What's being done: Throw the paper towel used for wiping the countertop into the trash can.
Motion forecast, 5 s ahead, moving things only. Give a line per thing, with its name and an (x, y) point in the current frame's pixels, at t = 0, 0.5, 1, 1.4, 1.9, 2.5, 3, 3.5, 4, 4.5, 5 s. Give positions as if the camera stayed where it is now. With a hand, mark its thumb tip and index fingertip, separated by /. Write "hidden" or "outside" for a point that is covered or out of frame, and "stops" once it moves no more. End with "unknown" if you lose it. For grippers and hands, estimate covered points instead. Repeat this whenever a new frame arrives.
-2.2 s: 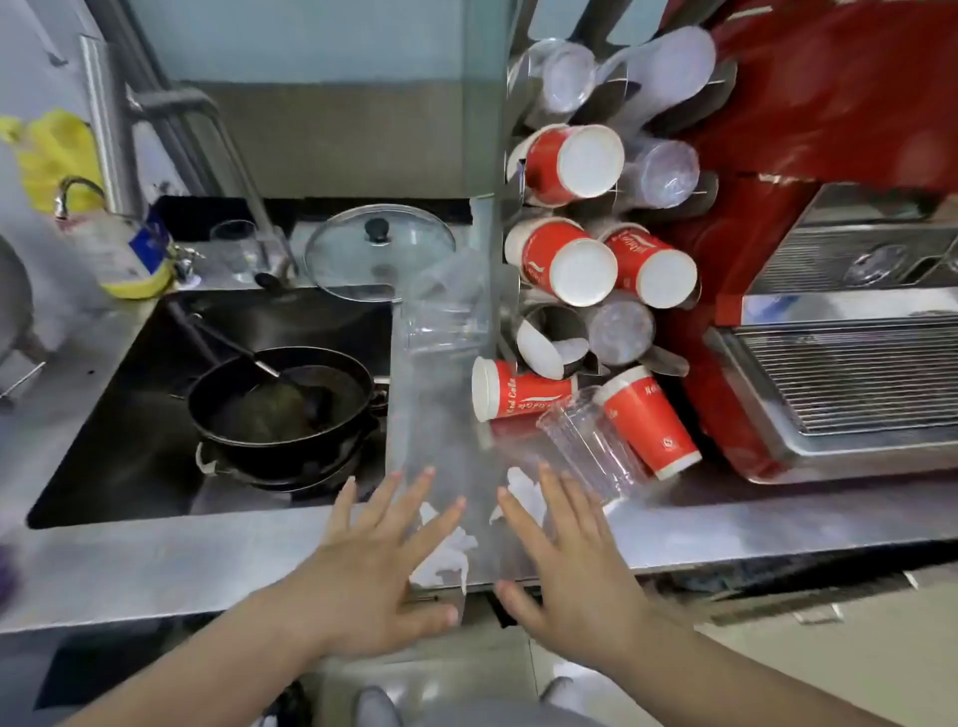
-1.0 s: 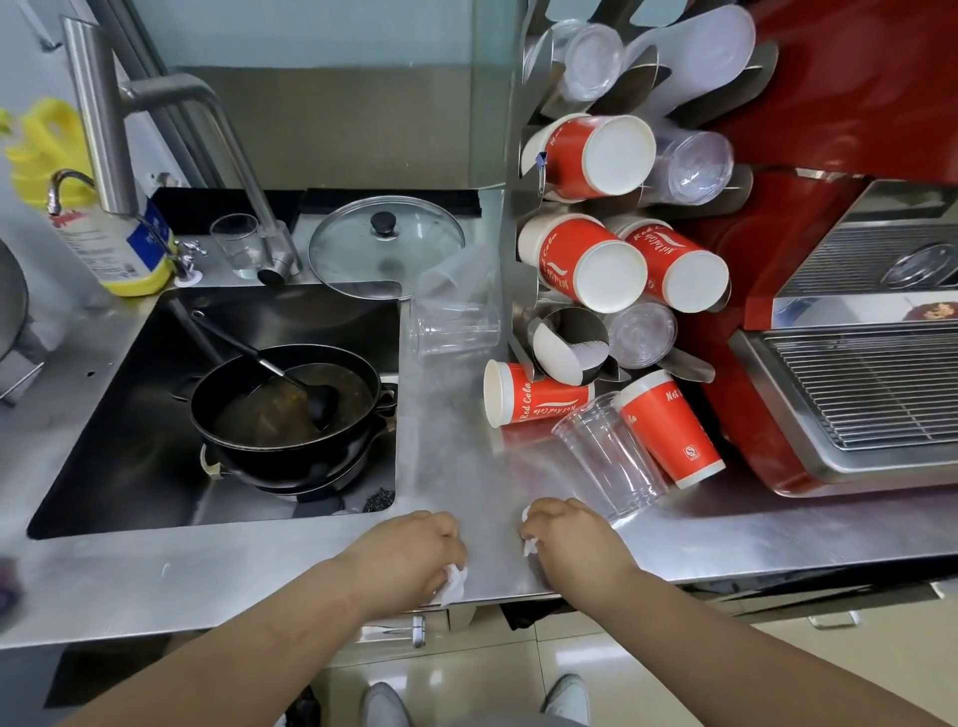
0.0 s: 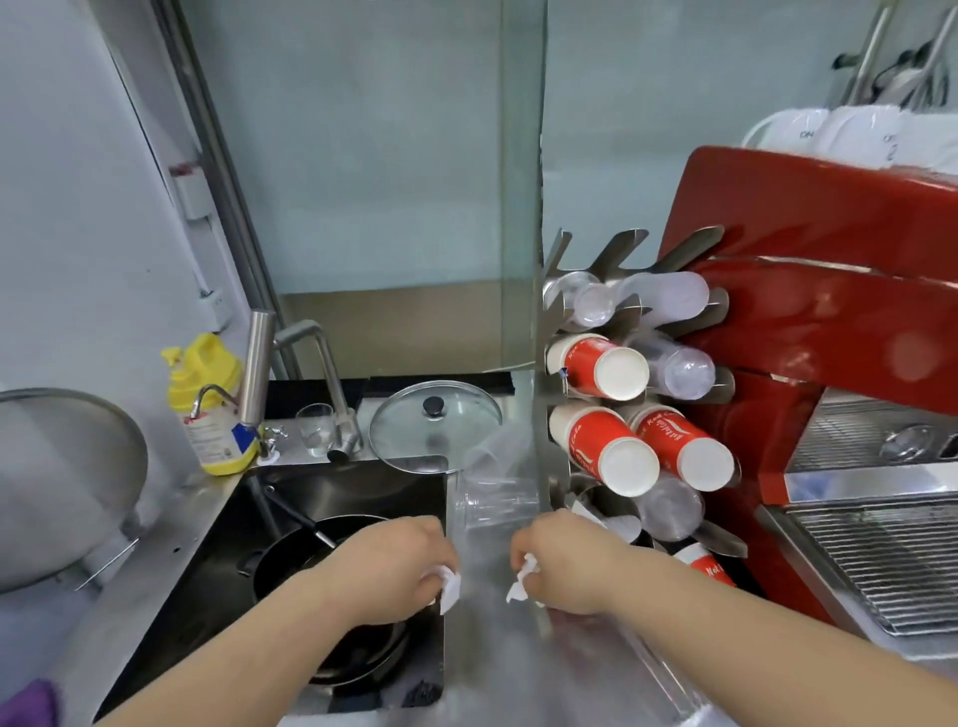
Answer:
crumpled white paper towel: (448, 588) (415, 504) (191, 639) outside outside outside outside outside outside stops
crumpled white paper towel: (522, 579) (497, 479) (315, 548) outside outside outside outside outside outside stops
left hand: (446, 565)/(461, 572) (412, 489)/(436, 477) (175, 639)/(211, 607) outside outside outside outside outside outside outside outside
right hand: (523, 567)/(514, 562) (498, 469)/(471, 458) (316, 542)/(286, 522) outside outside outside outside outside outside outside outside

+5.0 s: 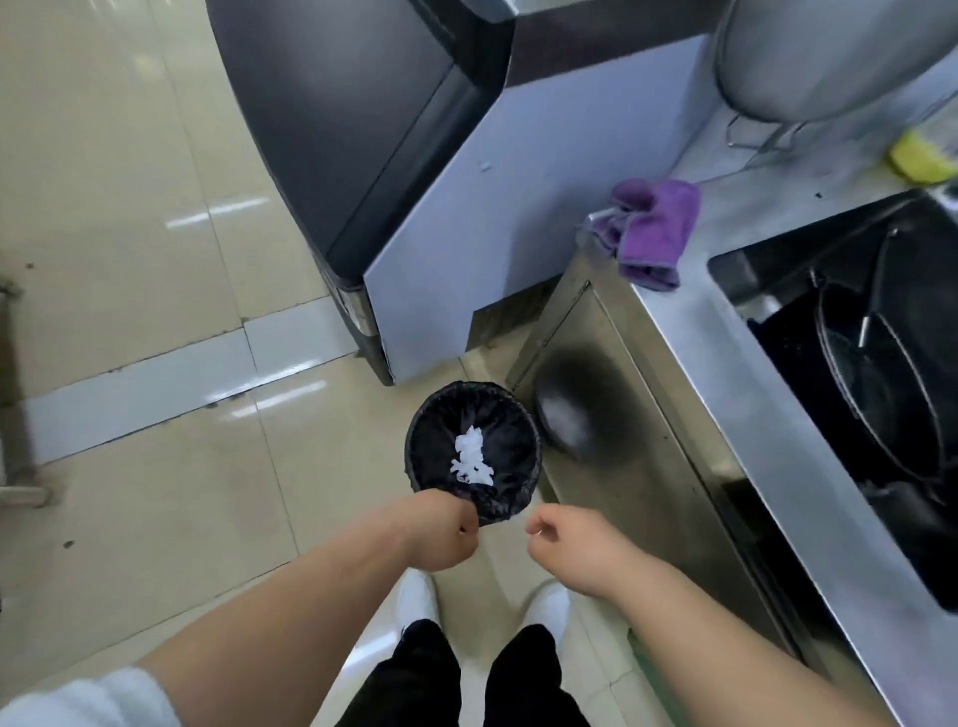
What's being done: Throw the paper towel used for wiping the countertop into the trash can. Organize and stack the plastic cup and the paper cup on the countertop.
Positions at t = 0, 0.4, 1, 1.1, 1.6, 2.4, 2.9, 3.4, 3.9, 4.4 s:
left hand: (471, 534)/(468, 537) (547, 545)/(542, 540) outside/(949, 596) outside outside outside outside outside outside outside
right hand: (531, 536)/(522, 535) (624, 570)/(611, 559) outside outside outside outside outside outside outside outside

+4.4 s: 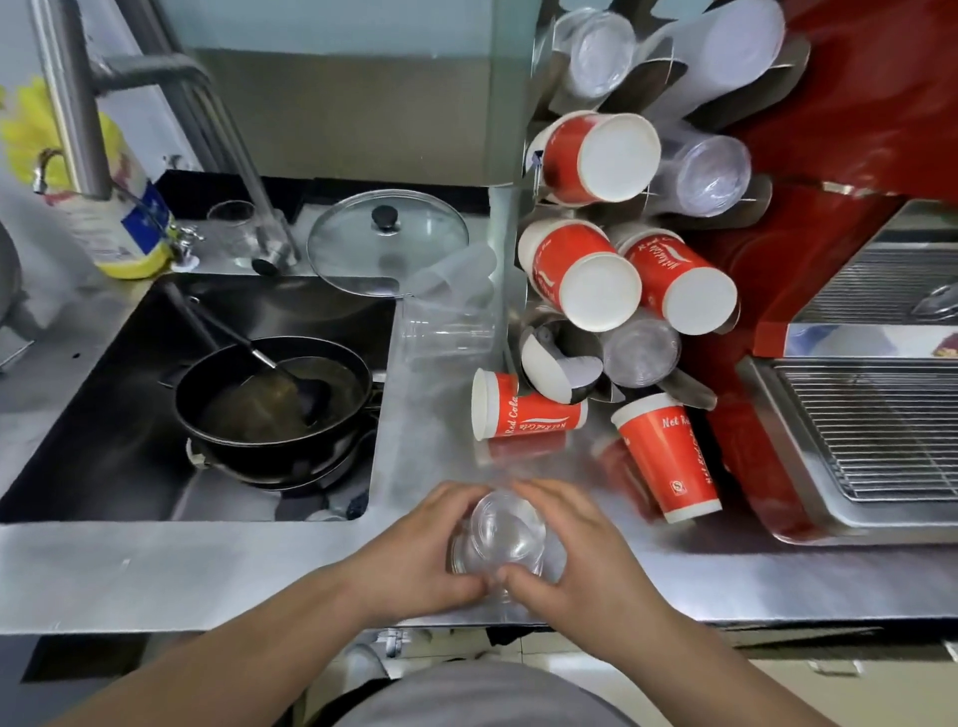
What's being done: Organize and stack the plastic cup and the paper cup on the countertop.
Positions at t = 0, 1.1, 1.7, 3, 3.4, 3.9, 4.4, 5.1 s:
red paper cup: (525, 408) (530, 416) (525, 454) (453, 433) (451, 429) (467, 425) stops
left hand: (499, 576)/(502, 493) (502, 433)/(504, 364) (507, 479)/(509, 408) (457, 465)/(456, 399) (451, 462)/(456, 397) (423, 373)/(439, 344) (607, 472)/(641, 442) (650, 475)/(706, 451)
right hand: (502, 573)/(499, 482) (570, 437)/(558, 428) (578, 468)/(577, 458) (471, 430)/(448, 418) (464, 424)/(445, 413) (481, 411)/(462, 392) (648, 502)/(651, 487) (661, 508)/(714, 466)

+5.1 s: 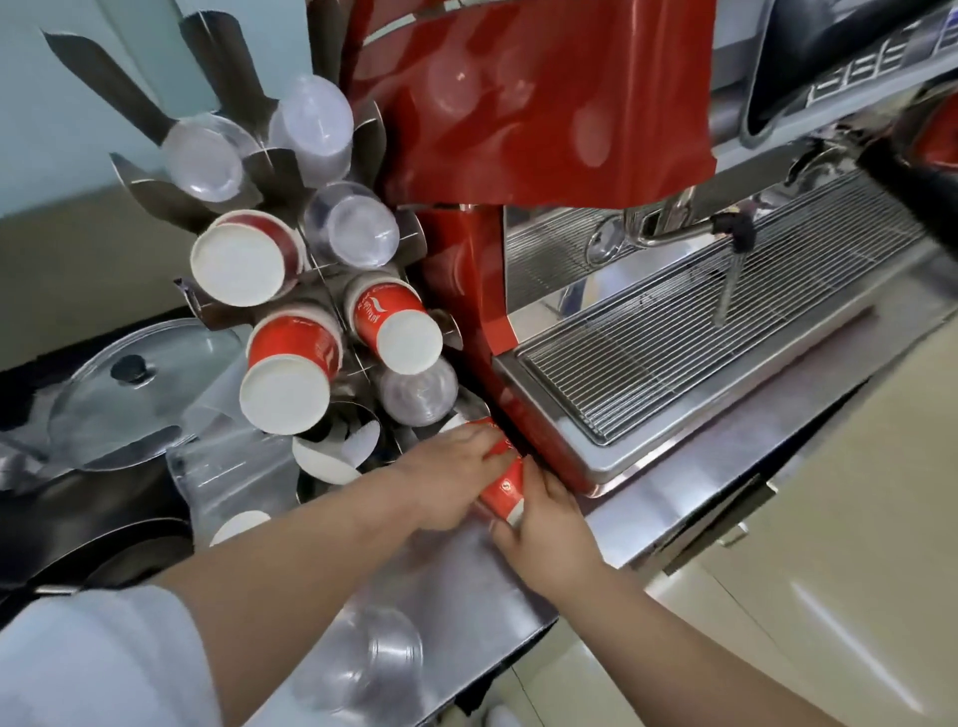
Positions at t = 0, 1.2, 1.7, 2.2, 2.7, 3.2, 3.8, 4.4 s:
red paper cup: (498, 475) (473, 512) (467, 543) (468, 544) (479, 541) stops
clear plastic cup: (239, 477) (239, 477) (239, 477) (239, 477) (239, 477) (239, 477) (239, 477) (213, 466)
left hand: (478, 497)/(514, 447) (455, 539)/(471, 469) (441, 564)/(459, 507) (437, 566)/(448, 526) (394, 561)/(411, 520) (113, 533)/(160, 476) (109, 498)/(130, 446) (199, 499)/(190, 436)
right hand: (493, 525)/(525, 456) (465, 534)/(468, 456) (446, 567)/(454, 476) (459, 563)/(455, 500) (470, 551)/(466, 505) (200, 539)/(195, 487) (104, 458)/(113, 415) (238, 456)/(235, 422)

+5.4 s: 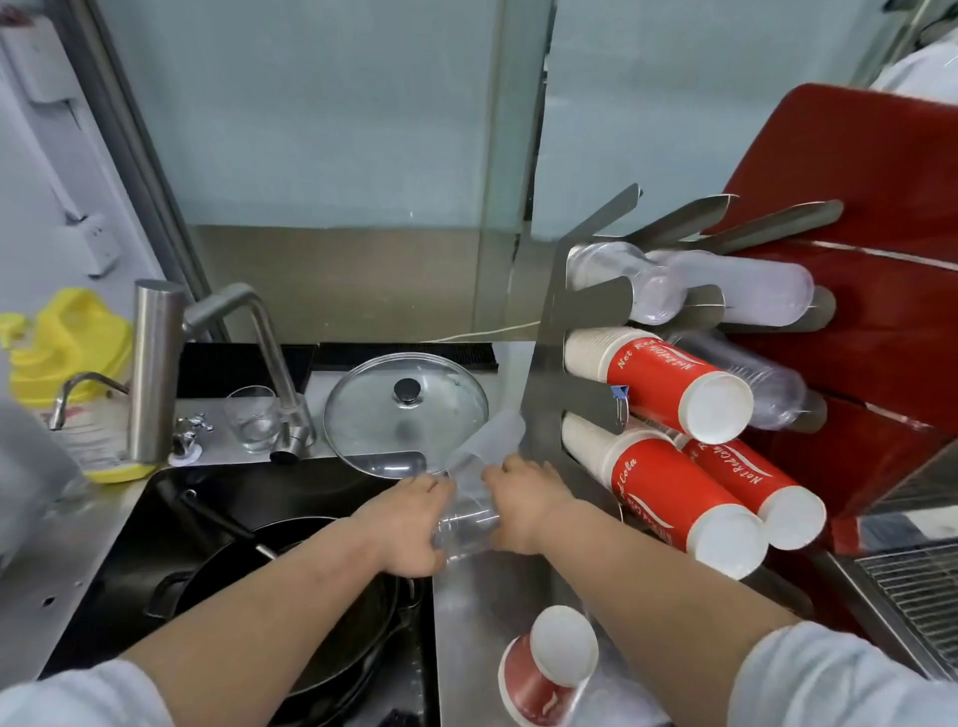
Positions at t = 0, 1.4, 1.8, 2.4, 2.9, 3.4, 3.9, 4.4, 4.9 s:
clear plastic cup: (467, 520) (468, 548) (468, 552) (477, 547) stops
frosted plastic cup: (486, 447) (486, 447) (486, 447) (486, 447) (486, 450) (483, 450) (477, 443) (468, 463) (470, 469)
left hand: (449, 552)/(452, 489) (469, 571)/(471, 516) (461, 579)/(468, 514) (436, 425)/(429, 401) (468, 433)/(459, 451) (466, 448)/(469, 455) (454, 462)/(459, 431) (451, 479)/(454, 444) (457, 490)/(460, 456)
right hand: (487, 537)/(489, 482) (477, 545)/(462, 494) (471, 550)/(459, 492) (496, 435)/(507, 429) (494, 448)/(499, 465) (477, 456)/(479, 457) (465, 466)/(481, 445) (463, 487)/(478, 445) (464, 494)/(467, 481)

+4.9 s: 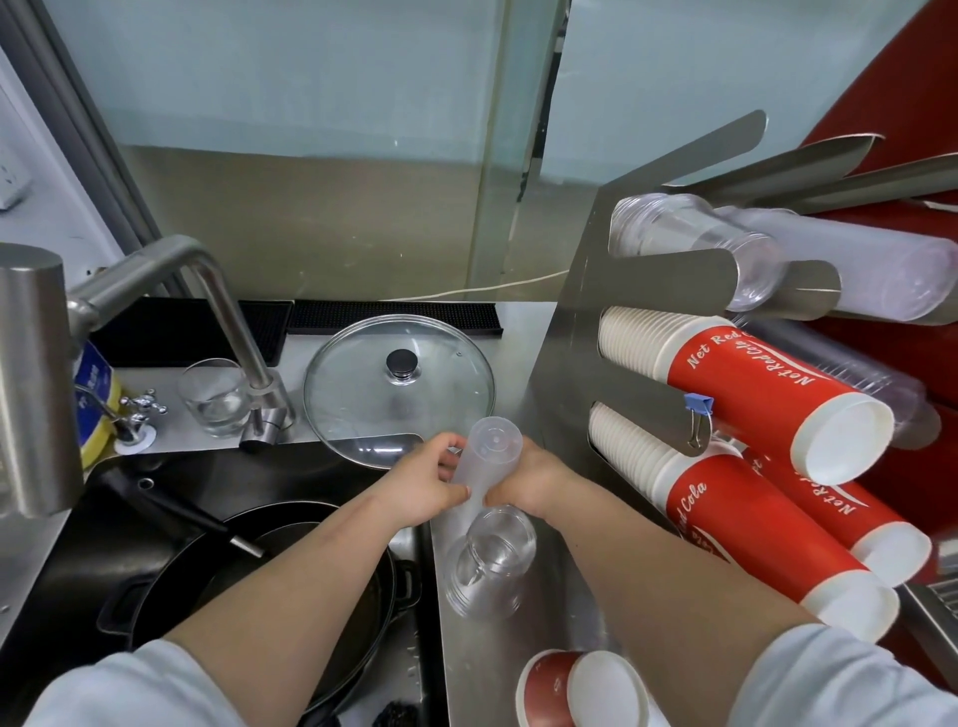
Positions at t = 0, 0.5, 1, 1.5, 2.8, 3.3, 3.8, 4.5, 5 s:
red paper cup: outside outside outside outside outside outside (655, 666) (572, 684) (565, 686)
left hand: (467, 489)/(469, 447) (468, 470)/(460, 435) (474, 499)/(477, 458) outside/(605, 720) outside outside outside/(760, 686) outside/(610, 658) outside/(592, 658)
right hand: (476, 496)/(480, 481) (496, 496)/(502, 461) (520, 483)/(538, 447) outside outside/(879, 726) outside outside/(788, 707) outside/(600, 683) outside/(584, 674)

